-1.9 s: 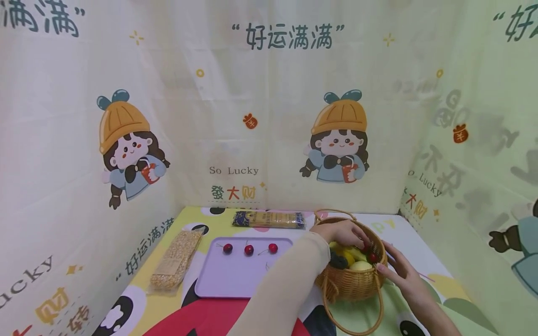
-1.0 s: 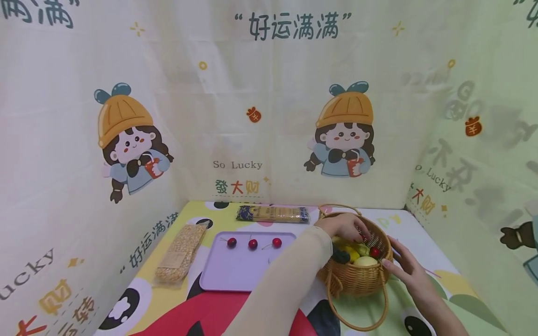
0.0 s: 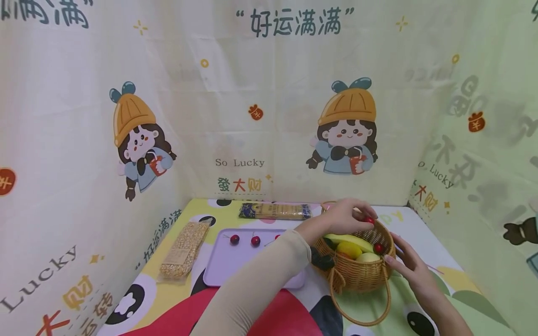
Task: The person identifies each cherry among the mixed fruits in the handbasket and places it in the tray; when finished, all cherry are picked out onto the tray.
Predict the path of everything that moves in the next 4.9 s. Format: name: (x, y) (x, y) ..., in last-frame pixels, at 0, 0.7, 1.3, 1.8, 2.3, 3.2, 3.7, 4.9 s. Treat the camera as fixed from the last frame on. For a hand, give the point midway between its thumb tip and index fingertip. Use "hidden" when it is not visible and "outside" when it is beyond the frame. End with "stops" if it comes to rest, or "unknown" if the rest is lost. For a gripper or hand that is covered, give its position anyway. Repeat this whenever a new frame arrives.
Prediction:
red cherry: (370, 221) (361, 245) (307, 253) (261, 257) (256, 261) stops
left hand: (378, 227) (369, 249) (312, 255) (265, 260) (259, 263) (263, 258) (320, 253) (372, 240)

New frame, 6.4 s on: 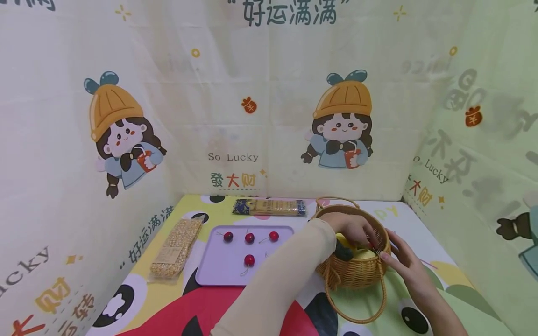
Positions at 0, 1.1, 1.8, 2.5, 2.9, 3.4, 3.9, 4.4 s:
red cherry: (373, 244) hidden (361, 223) (320, 241) (271, 254) (236, 252) (224, 258) (223, 260)
left hand: (376, 250) (365, 244) (366, 225) (322, 244) (274, 258) (236, 252) (227, 262) (228, 263)

